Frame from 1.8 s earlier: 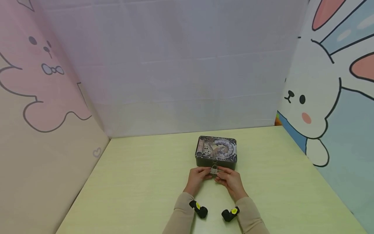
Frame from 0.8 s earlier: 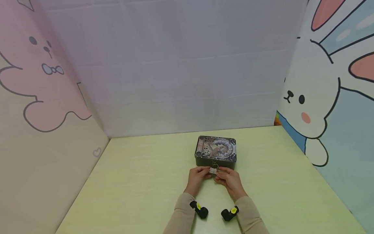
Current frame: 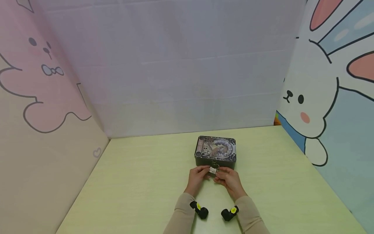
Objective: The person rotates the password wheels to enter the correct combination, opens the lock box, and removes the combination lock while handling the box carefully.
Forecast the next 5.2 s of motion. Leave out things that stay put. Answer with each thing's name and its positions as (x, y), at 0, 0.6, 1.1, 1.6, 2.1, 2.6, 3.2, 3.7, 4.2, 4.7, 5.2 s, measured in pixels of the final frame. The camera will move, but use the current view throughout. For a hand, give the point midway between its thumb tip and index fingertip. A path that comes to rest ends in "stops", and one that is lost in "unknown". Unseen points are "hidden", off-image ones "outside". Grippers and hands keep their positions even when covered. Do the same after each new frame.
small silver combination padlock: (213, 170) (212, 170) (212, 171) (210, 172) (205, 180) (199, 188) (194, 201) (191, 211) (190, 217) stops
left hand: (209, 167) (209, 168) (208, 169) (206, 171) (200, 179) (194, 187) (190, 200) (187, 211) (187, 217) stops
right hand: (216, 171) (216, 172) (216, 172) (213, 174) (207, 180) (202, 188) (197, 201) (195, 210) (193, 215) stops

